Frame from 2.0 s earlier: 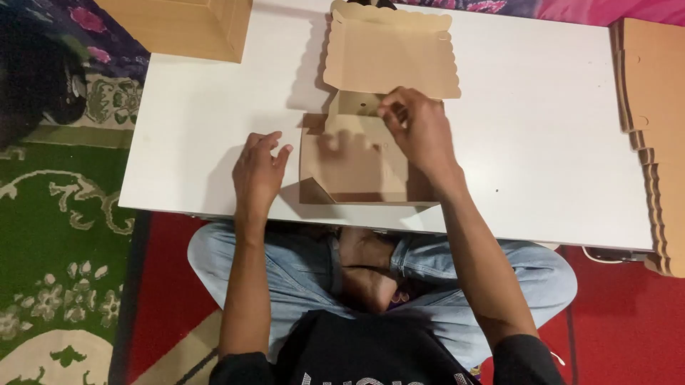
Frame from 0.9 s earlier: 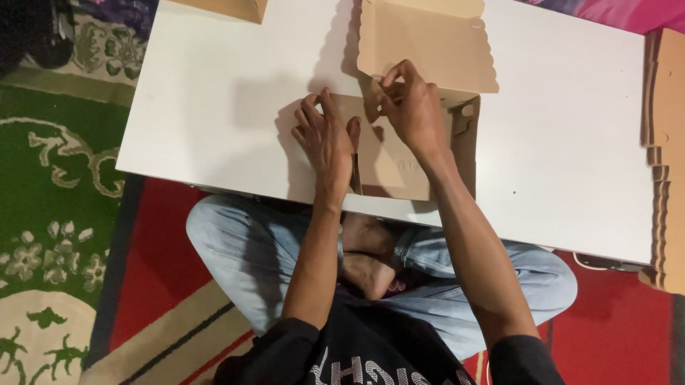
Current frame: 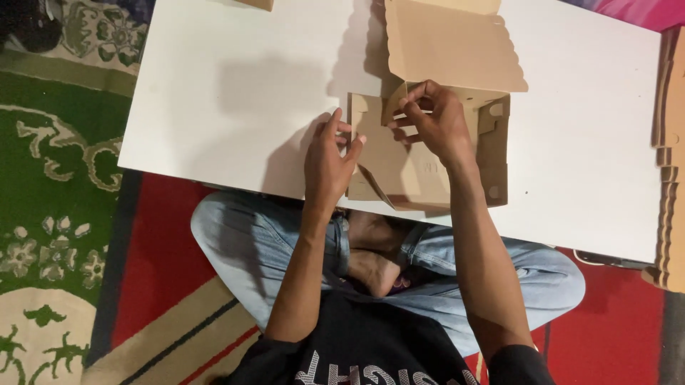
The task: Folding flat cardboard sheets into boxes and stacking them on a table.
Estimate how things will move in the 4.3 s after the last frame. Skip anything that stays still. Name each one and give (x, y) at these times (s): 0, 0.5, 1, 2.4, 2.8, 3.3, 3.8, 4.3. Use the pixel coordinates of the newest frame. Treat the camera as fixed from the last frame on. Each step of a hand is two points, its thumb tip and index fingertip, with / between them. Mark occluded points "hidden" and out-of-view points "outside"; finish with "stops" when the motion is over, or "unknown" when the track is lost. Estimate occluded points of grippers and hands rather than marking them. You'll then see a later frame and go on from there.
left hand: (362, 138)/(341, 113) (399, 100)/(388, 101) (389, 104)/(386, 107) (396, 104)/(390, 109) (396, 97)/(390, 98) (400, 105)/(394, 105) (392, 116)/(390, 96) (406, 112)/(392, 85)
right hand: (403, 103)/(403, 104) (411, 103)/(406, 108) (409, 108)/(407, 108) (413, 113)/(401, 100) (410, 109)/(403, 102) (415, 105)/(409, 107) (408, 108)/(406, 109) (410, 138)/(412, 146)

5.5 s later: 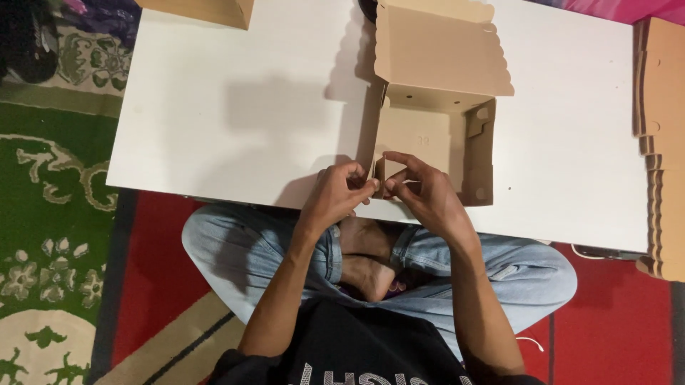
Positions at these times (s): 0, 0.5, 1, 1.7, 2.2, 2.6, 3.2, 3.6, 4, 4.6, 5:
right hand: (388, 184)/(383, 155) (385, 196)/(382, 155) (383, 189)/(383, 152) (385, 202)/(386, 154) (383, 203)/(385, 154) (382, 188)/(392, 148) (389, 189)/(392, 142) (393, 193)/(387, 144) (385, 195)/(385, 149) (390, 184)/(383, 145) (388, 182)/(380, 143)

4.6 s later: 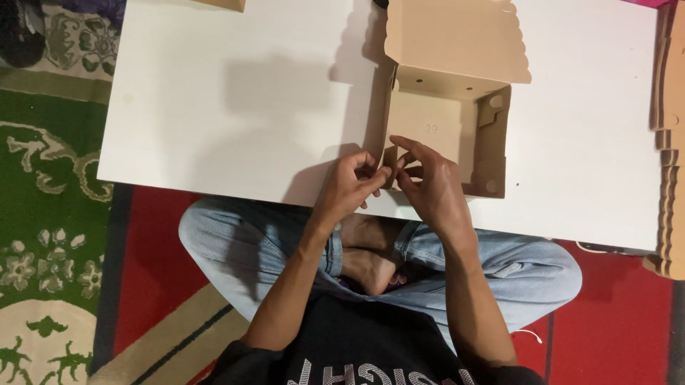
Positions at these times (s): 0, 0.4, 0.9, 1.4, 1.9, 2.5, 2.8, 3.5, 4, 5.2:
brown cardboard box with scalloped lid: (451, 92) (449, 93) (452, 92) (445, 90) (443, 92) (433, 87) (435, 83) (394, 158) (429, 143) (443, 109)
left hand: (388, 172)/(379, 179) (385, 172)/(380, 178) (388, 170)/(384, 172) (375, 182)/(366, 162) (370, 166)/(371, 118) (383, 76)/(372, 85) (370, 76)/(368, 82) (367, 101)/(373, 103) (490, 93)/(521, 94) (379, 159)/(388, 118)
right hand: (398, 177)/(392, 135) (396, 174)/(389, 133) (397, 179)/(394, 127) (403, 167)/(396, 120) (475, 183)/(501, 126) (486, 107)/(488, 112) (494, 109)/(486, 118) (556, 132)/(541, 139) (509, 190)/(513, 181) (456, 191)/(462, 186)

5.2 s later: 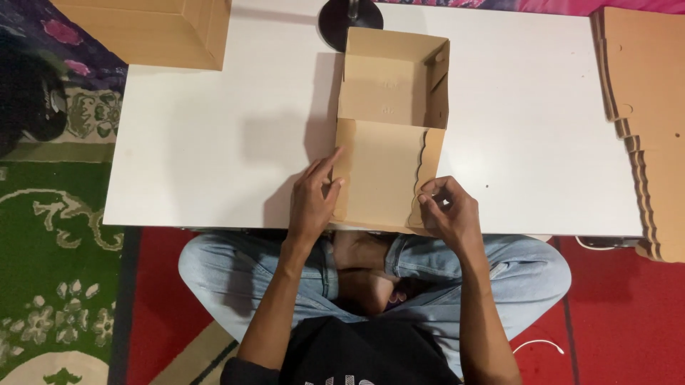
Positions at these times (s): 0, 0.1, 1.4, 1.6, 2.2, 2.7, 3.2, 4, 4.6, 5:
left hand: (342, 180)/(342, 143) (340, 182)/(326, 143) (326, 236)/(339, 222) (321, 231)/(322, 204) (335, 235)/(334, 199) (335, 233)/(331, 203) (426, 249)/(443, 220) (408, 251)/(424, 244) (413, 251)/(421, 246) (414, 250)/(416, 244)
right hand: (420, 199)/(425, 194) (420, 199)/(426, 191) (434, 226)/(432, 229) (432, 227)/(431, 222) (428, 244)/(446, 235) (424, 245)/(438, 250) (438, 249)/(444, 249) (430, 223)/(427, 222) (436, 219)/(432, 214) (435, 224)/(430, 225)

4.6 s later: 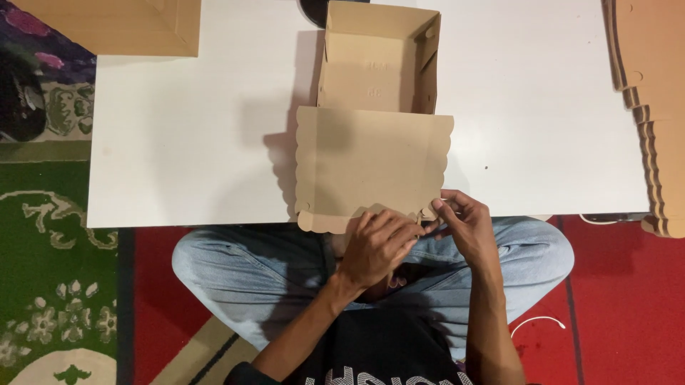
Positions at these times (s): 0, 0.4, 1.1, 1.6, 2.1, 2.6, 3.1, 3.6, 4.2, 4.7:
left hand: (412, 236)/(420, 231) (413, 235)/(414, 229) (402, 234)/(412, 241) (412, 229)/(427, 209) (430, 231)/(433, 204) (429, 230)/(433, 215) (427, 227)/(429, 208) (353, 212)/(350, 193) (301, 203)/(298, 180) (341, 211)/(327, 180)
right hand: (436, 202)/(432, 196) (435, 207)/(430, 207) (426, 218)/(426, 193) (447, 213)/(443, 215) (445, 213)/(445, 222) (436, 212)/(436, 222) (432, 217)/(433, 220) (415, 215)/(434, 222) (313, 215)/(318, 204) (346, 214)/(351, 198)

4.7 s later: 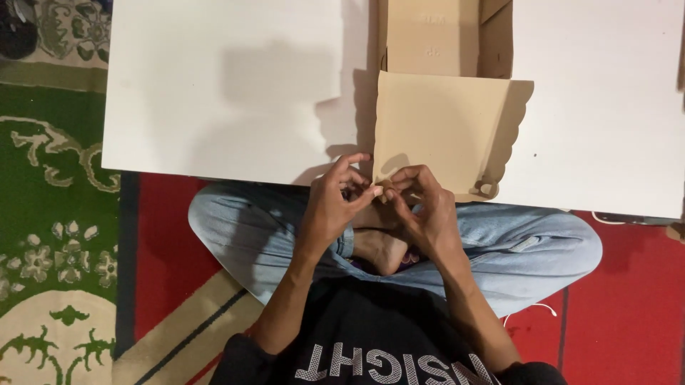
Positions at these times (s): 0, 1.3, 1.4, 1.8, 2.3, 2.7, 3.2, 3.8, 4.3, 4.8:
brown cardboard box with scalloped lid: (447, 86) (448, 90) (446, 89) (442, 89) (444, 91) (440, 94) (441, 103) (432, 102) (444, 132) (475, 134)
left hand: (379, 192)/(367, 156) (373, 195)/(368, 151) (372, 194)/(367, 151) (370, 194)/(361, 153) (359, 187)/(363, 175) (369, 196)/(352, 205) (357, 192)/(344, 207) (368, 205)/(348, 226) (364, 236)/(386, 188) (420, 194)/(424, 162)
right hand: (385, 195)/(393, 179) (384, 207)/(387, 184) (383, 206)/(386, 183) (381, 203)/(383, 176) (373, 199)/(374, 173) (485, 176)/(508, 167) (459, 202)/(475, 222) (471, 204)/(479, 219) (512, 244)/(529, 198) (623, 258)/(598, 154)

